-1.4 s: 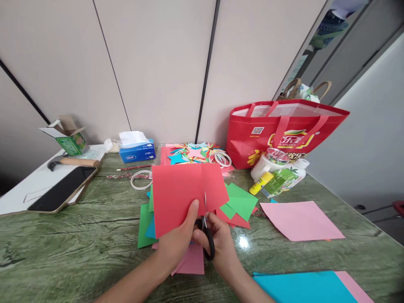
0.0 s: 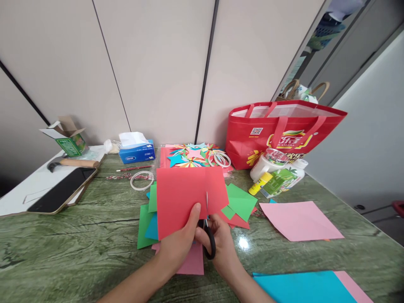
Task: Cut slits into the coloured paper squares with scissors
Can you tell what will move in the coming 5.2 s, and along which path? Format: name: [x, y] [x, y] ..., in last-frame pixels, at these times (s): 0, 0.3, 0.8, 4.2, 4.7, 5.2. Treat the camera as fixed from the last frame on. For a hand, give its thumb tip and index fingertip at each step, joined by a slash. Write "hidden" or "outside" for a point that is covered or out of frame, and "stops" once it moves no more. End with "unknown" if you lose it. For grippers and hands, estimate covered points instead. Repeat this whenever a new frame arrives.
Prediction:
red paper sheet: [186, 199] [186, 199] [154, 181] hidden hidden [182, 188]
left hand: [195, 205]/[188, 198] [196, 206]/[192, 203] [175, 185]/[164, 177] unknown
right hand: [193, 231]/[194, 214] [192, 231]/[195, 216] [186, 244]/[188, 226] [188, 245]/[190, 219] [187, 247]/[191, 220] [186, 248]/[191, 219]

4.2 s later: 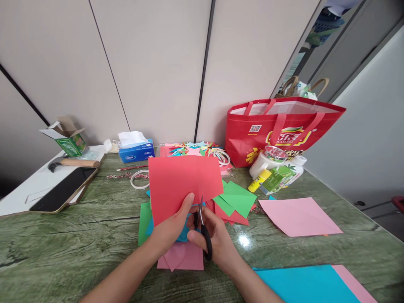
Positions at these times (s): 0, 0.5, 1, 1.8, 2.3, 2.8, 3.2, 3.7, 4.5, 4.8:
right hand: [186, 240]/[189, 216] [186, 242]/[190, 217] [185, 244]/[190, 215] [187, 233]/[192, 218] [188, 232]/[192, 222] [188, 231]/[192, 224] [187, 234]/[192, 221] [188, 230]/[192, 222] [188, 229]/[192, 225] [188, 229]/[193, 226]

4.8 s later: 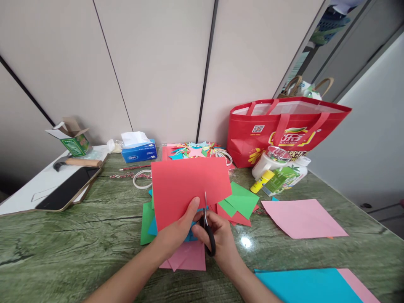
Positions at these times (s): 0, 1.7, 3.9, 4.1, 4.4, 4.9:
black-handled scissors: [208, 226] [210, 225] [212, 225] [213, 225] [213, 224] [214, 217]
right hand: [191, 229]/[195, 226] [191, 227]/[200, 223] [193, 222]/[204, 225] [194, 220]/[205, 225] [194, 219]/[203, 225] [200, 214]/[204, 209]

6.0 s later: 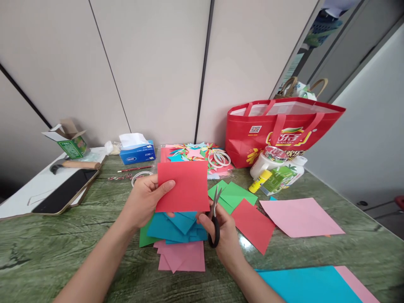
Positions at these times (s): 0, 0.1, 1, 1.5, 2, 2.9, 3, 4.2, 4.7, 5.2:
black-handled scissors: [214, 217] [212, 219] [215, 234] [220, 214] [245, 216] [248, 222] [251, 220] [221, 177] [221, 171] [209, 191]
red paper sheet: [183, 187] [184, 189] [192, 196] [189, 193] [183, 183] [218, 202] [218, 204] [218, 208] stops
red paper square: [254, 226] [254, 226] [254, 226] [254, 226] [254, 226] [258, 217] [255, 217] [167, 194] [170, 186] [166, 185]
left hand: [178, 183]/[181, 178] [179, 185]/[183, 179] [186, 191]/[191, 192] [183, 187]/[187, 186] [181, 185]/[183, 179] [212, 206]/[214, 194] [212, 206]/[215, 197] [155, 177]/[169, 183] [169, 185]/[169, 173] [162, 182]/[166, 171]
right hand: [200, 214]/[200, 209] [198, 216]/[198, 208] [197, 218]/[200, 213] [207, 209]/[208, 209] [254, 223]/[241, 209] [260, 235]/[248, 225] [267, 232]/[255, 219] [204, 180]/[216, 171] [206, 170]/[210, 167] [200, 188]/[197, 185]

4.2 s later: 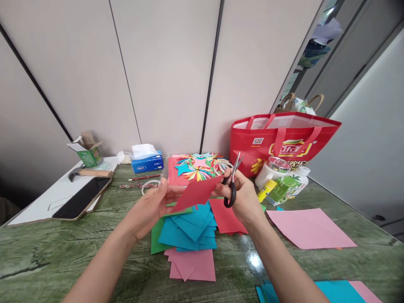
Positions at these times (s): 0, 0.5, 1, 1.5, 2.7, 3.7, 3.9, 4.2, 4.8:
black-handled scissors: [231, 183] [230, 179] [220, 197] [219, 234] [220, 247] [219, 235] [219, 239] [220, 242] [220, 242]
red paper square: [197, 193] [193, 189] [188, 189] [202, 201] [193, 218] [193, 217] [192, 217] [193, 219] [195, 220]
left hand: [173, 183]/[183, 189] [183, 191]/[183, 180] [178, 188]/[180, 178] [191, 202]/[193, 195] [181, 221]/[183, 214] [181, 219]/[182, 214] [181, 219]/[182, 212] [182, 221]/[182, 218] [184, 221]/[184, 219]
right hand: [216, 186]/[226, 178] [216, 178]/[220, 175] [212, 194]/[208, 191] [202, 224]/[202, 216] [200, 243]/[203, 231] [205, 239]/[207, 233] [201, 243]/[204, 233] [200, 246]/[204, 232] [199, 244]/[205, 236]

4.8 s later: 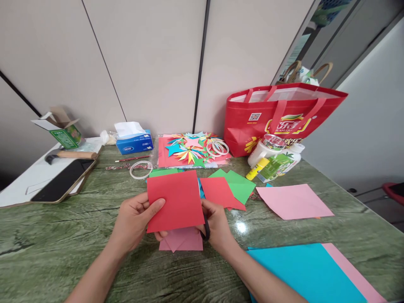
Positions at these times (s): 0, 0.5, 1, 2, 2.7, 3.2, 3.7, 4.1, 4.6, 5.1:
black-handled scissors: [205, 220] [204, 213] [205, 215] [244, 182] [220, 191] [212, 196] [219, 193] [219, 198] [218, 199] [202, 213]
red paper square: [175, 201] [174, 200] [177, 205] [227, 179] [232, 182] stops
folded green paper sheet: hidden hidden hidden [163, 181] [164, 182] [173, 181] [188, 192] [195, 196] [167, 181] [171, 185]
left hand: [167, 202]/[169, 199] [167, 201]/[168, 194] [169, 203]/[172, 196] [176, 215]/[178, 193] [156, 197]/[159, 189] [156, 205]/[167, 194] [175, 216]/[173, 192] [174, 209]/[175, 187] [160, 197]/[163, 201] [119, 195]/[173, 182]
right hand: [183, 223]/[190, 215] [184, 221]/[189, 209] [186, 218]/[189, 209] [242, 183]/[242, 175] [225, 198]/[218, 185] [202, 193]/[207, 189] [204, 195]/[214, 190] [202, 203]/[206, 188] [203, 196]/[208, 190] [204, 209]/[191, 209]

